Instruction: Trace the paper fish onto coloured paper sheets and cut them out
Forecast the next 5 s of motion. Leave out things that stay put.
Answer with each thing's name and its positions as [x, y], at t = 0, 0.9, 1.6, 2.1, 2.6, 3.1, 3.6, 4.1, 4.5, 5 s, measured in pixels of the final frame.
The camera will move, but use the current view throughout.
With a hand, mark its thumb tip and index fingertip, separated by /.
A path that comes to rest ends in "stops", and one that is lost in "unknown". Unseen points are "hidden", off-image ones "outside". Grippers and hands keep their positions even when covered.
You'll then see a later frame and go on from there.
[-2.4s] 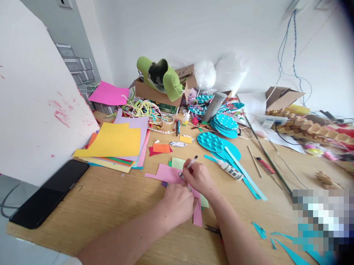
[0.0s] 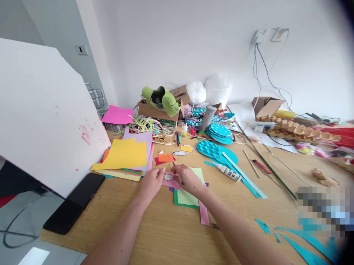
pink L-shaped paper sheet: [173, 183] [169, 182] [186, 181] stops
pen: [178, 172] [173, 166] [204, 160] hidden hidden hidden hidden [195, 152] [203, 163] [202, 163]
white paper fish template: [169, 177] [167, 175] [199, 165] stops
small yellow paper piece: [186, 148] [186, 148] [186, 148] [185, 147] [184, 147] [185, 148] [176, 149] [165, 158] stops
right hand: [176, 177]/[171, 174] [174, 176]/[169, 168] [203, 162]/[200, 159] [190, 149]/[187, 144] [191, 149]/[186, 145] [192, 148]/[188, 144] [182, 148]/[178, 147] [192, 157]/[188, 154] [202, 167]/[196, 162] [202, 169]/[196, 163]

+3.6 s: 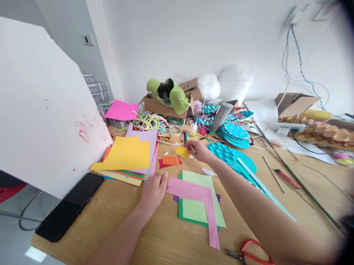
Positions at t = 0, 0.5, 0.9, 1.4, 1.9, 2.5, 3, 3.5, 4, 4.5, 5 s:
pink L-shaped paper sheet: [193, 191] [193, 191] [195, 191] [195, 191] [195, 191] [194, 191] [197, 195] [196, 198] [201, 199] [197, 197] [197, 198]
pen: hidden [209, 162] [219, 177] [218, 178] [219, 166] [228, 174] [264, 220] stops
white paper fish template: [209, 172] [209, 172] [207, 172] [207, 171] [204, 161] [199, 151] stops
small yellow paper piece: [183, 152] [170, 161] stops
red-handled scissors: [248, 255] [248, 255] [248, 255] [248, 255] [248, 255] [248, 255] [248, 255] [243, 228] [238, 203] [200, 186] [199, 186]
left hand: [167, 172]/[168, 189] [167, 172]/[167, 190] [168, 173]/[167, 190] [167, 172]/[167, 189] [168, 173]/[167, 190] [169, 175]/[167, 190] [171, 177]/[168, 191] [172, 179]/[170, 192] [192, 206]/[190, 209] stops
right hand: [190, 150]/[185, 148] [202, 162]/[197, 158] [213, 174]/[205, 167] [212, 176]/[205, 169] [210, 162]/[203, 158] [221, 170]/[213, 167] [259, 230]/[241, 220] unknown

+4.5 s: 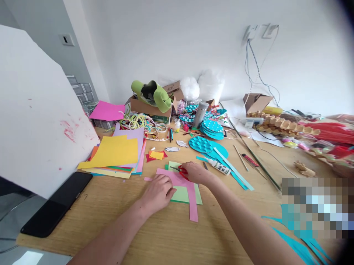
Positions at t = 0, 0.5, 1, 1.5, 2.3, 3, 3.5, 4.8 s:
pink L-shaped paper sheet: [180, 180] [179, 181] [181, 184] [184, 189] [180, 165] [170, 173] [157, 162] [164, 166]
red-handled scissors: [181, 171] [181, 171] [181, 171] [178, 174] [192, 159] [189, 171] hidden [189, 196]
left hand: [175, 189]/[174, 192] [174, 190]/[173, 192] [174, 187]/[172, 192] [177, 188]/[170, 197] [180, 187]/[176, 194] [169, 171]/[169, 176] [153, 160]/[151, 165] [159, 163]/[161, 166]
right hand: [182, 173]/[182, 173] [181, 174]/[182, 172] [182, 174]/[183, 175] [180, 178]/[179, 176] [189, 165]/[188, 163] [179, 172]/[185, 173] unknown

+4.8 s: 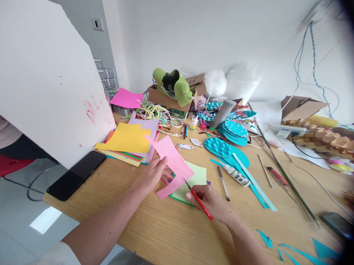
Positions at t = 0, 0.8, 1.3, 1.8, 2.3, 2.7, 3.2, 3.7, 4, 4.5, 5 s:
left hand: [171, 158]/[171, 161] [171, 158]/[171, 161] [179, 170]/[174, 168] [179, 172]/[175, 176] [179, 168]/[174, 173] [180, 170]/[177, 176] [180, 170]/[178, 177] [181, 171]/[177, 178] [181, 171]/[178, 178] stops

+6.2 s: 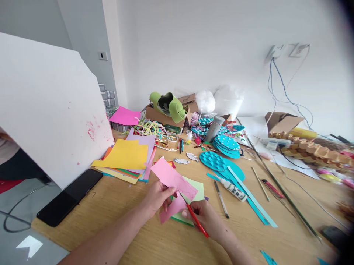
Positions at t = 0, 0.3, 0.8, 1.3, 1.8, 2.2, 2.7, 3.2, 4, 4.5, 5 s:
pink L-shaped paper sheet: [174, 180] [175, 181] [175, 182] [175, 182] [175, 181] [176, 182] [175, 182] [175, 182] [175, 183] [178, 183] [181, 186]
left hand: [179, 188]/[177, 195] [181, 192]/[178, 196] [181, 192]/[179, 197] [182, 193]/[178, 199] [180, 190]/[178, 197] [181, 191]/[179, 197] [180, 192]/[178, 199] [178, 189]/[178, 195] [173, 180]/[171, 188] [172, 180]/[169, 183] [177, 186]/[175, 188]
right hand: [180, 212]/[195, 221] [179, 213]/[194, 222] [177, 214]/[191, 221] [176, 214]/[186, 221] [176, 214]/[183, 220] [175, 215]/[181, 220] [174, 215]/[179, 219] [176, 211]/[188, 220] [177, 213]/[190, 221] [176, 211]/[189, 219] [178, 206]/[186, 217]

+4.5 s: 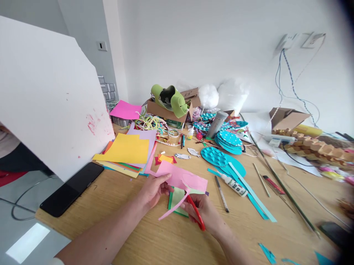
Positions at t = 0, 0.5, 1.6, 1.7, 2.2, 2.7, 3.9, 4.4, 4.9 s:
pink L-shaped paper sheet: [179, 178] [182, 181] [183, 180] [183, 181] [183, 182] [184, 183] [184, 186] stops
red-handled scissors: [195, 208] [196, 207] [199, 214] [202, 217] [187, 180] [188, 179] [198, 212] [199, 213] [199, 210]
left hand: [173, 175]/[170, 178] [178, 181]/[176, 182] [180, 183]/[178, 183] [180, 182]/[178, 183] [181, 183]/[179, 184] [181, 184]/[180, 185] [183, 187]/[182, 188] stops
right hand: [177, 205]/[189, 213] [179, 200]/[187, 211] [179, 198]/[188, 207] [180, 197]/[188, 207] [184, 192]/[189, 205] [183, 192]/[185, 204] [181, 195]/[182, 202] [182, 196]/[181, 199] [187, 194]/[188, 205]

